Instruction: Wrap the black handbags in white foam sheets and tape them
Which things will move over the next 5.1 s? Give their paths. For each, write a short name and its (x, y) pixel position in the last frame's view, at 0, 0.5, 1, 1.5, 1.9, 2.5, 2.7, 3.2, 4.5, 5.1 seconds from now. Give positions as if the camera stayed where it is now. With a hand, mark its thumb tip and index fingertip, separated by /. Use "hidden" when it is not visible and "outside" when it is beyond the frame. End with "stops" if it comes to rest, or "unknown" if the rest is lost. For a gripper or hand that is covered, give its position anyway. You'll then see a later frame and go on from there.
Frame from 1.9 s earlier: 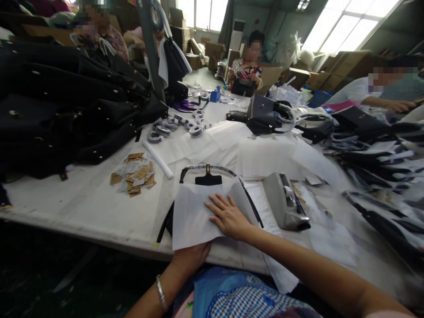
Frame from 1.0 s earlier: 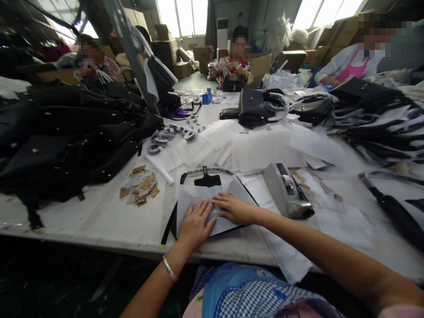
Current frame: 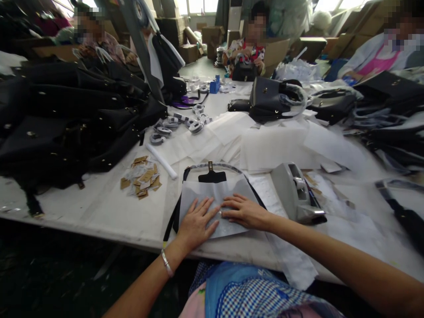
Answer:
thin white foam sheet: (215, 206) (216, 208) (216, 205) (215, 194) (215, 198) (219, 209) (221, 212) (221, 212) (200, 216) (198, 214)
left hand: (216, 221)/(221, 208) (216, 226)/(219, 206) (203, 214)/(212, 206) (207, 198)/(206, 187) (208, 193)/(202, 196) (215, 223)/(217, 205) (213, 229)/(219, 207) (215, 228)/(219, 208) (219, 238)/(225, 225) (218, 239)/(224, 226)
right hand: (229, 220)/(221, 217) (230, 223)/(219, 206) (234, 218)/(225, 203) (228, 193)/(222, 183) (223, 194)/(225, 191) (222, 200)/(228, 196) (222, 198)/(228, 196) (213, 173)/(209, 166) (223, 216)/(216, 214) (218, 215)/(218, 216)

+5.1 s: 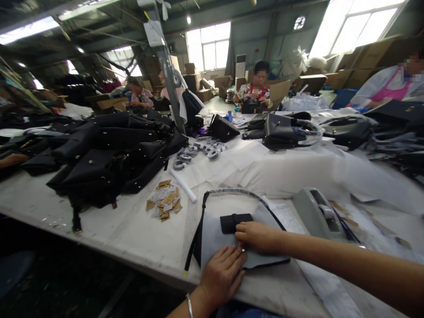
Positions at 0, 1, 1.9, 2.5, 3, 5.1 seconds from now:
white foam tube: (183, 185) (199, 176) (262, 261) hidden hidden hidden
left hand: (243, 273)/(248, 257) (240, 269)/(246, 254) (242, 274)/(248, 252) (239, 267)/(250, 253) (245, 266)/(258, 254) unknown
right hand: (240, 244)/(241, 245) (232, 198)/(226, 188) (296, 263)/(291, 261) (279, 259)/(262, 251) (277, 258)/(263, 250) (349, 185)/(349, 187)

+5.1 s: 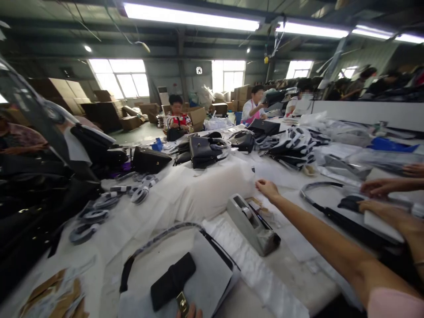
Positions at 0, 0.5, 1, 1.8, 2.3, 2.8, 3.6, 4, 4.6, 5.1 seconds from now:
black handbag: (178, 284) (178, 284) (178, 284) (178, 284) (178, 284) (178, 284) (181, 293) (179, 296) (174, 290) (165, 296)
thin white foam sheet: (195, 292) (195, 292) (195, 292) (195, 292) (195, 292) (195, 292) (165, 299) (161, 298) (152, 295) (136, 298)
white foam tube: hidden hidden hidden hidden hidden hidden hidden (216, 303) (208, 291) (194, 288)
thick white foam pad: hidden (263, 182) (215, 193) (168, 295) (177, 312) (181, 312) (187, 302) (183, 301) (172, 308) (153, 311)
right hand: (252, 182)/(253, 184) (262, 169)/(263, 169) (245, 204)/(246, 199) (189, 311)/(171, 303) outside outside outside (228, 309)/(228, 306) outside/(203, 295) outside/(204, 301)

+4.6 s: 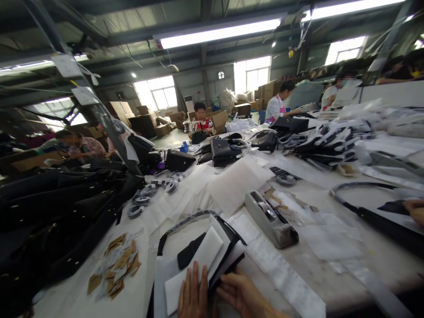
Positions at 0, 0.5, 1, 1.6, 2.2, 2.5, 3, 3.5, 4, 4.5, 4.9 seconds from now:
black handbag: (197, 261) (191, 262) (190, 262) (189, 258) (193, 260) (198, 262) (196, 272) (196, 273) (199, 269) (200, 267) (198, 265)
thin white foam sheet: (180, 269) (172, 266) (171, 266) (167, 267) (173, 269) (177, 267) (174, 279) stops
white foam tube: (224, 263) (212, 257) (211, 258) (204, 253) (217, 260) hidden hidden hidden hidden hidden hidden
thick white foam pad: (195, 268) (183, 264) (183, 260) (178, 259) (188, 258) (198, 262) (196, 281) (196, 278) (203, 274) (204, 271) (200, 273)
long thin foam strip: hidden (262, 254) (268, 265) (244, 300) (235, 306) (230, 309) (230, 307) (207, 242) (204, 226) (203, 222) (202, 218)
left hand: (205, 289)/(204, 270) (199, 283)/(190, 262) (195, 283)/(187, 262) (190, 281)/(177, 261) (189, 289)/(191, 264) (198, 289)/(205, 266) (204, 301)/(207, 278) (212, 299)/(213, 275) (214, 284)/(213, 276) (214, 286)/(213, 276) (212, 292)/(213, 274)
right hand: (224, 280)/(219, 263) (229, 286)/(220, 267) (254, 259)/(252, 261) (226, 277)/(221, 255) unknown

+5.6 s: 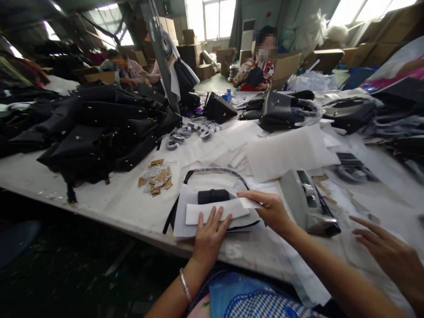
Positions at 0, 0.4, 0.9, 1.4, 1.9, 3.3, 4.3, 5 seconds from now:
long thin foam strip: (245, 203) (236, 211) (239, 205) (239, 213) (240, 215) (237, 213) stops
right hand: (252, 204)/(238, 197) (246, 228)/(230, 225) (243, 246)/(234, 237) (231, 200)/(227, 198) (232, 191)/(233, 196) (241, 235)/(234, 225) (242, 230)/(234, 223) (232, 248)/(225, 244)

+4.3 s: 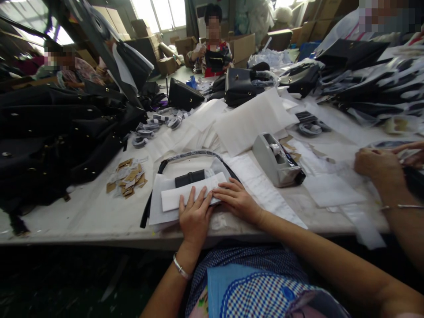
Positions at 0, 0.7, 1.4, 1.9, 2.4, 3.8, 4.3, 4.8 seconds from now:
long thin foam strip: (213, 184) (214, 184) (213, 184) (214, 184) (213, 184) (218, 198) (220, 204) (216, 192)
right hand: (221, 201)/(212, 197) (216, 221)/(209, 220) (221, 224)/(216, 219) (219, 218)/(217, 217) (219, 213)/(215, 211) (231, 222)/(222, 223) (234, 231)/(224, 235) (215, 189)/(214, 191)

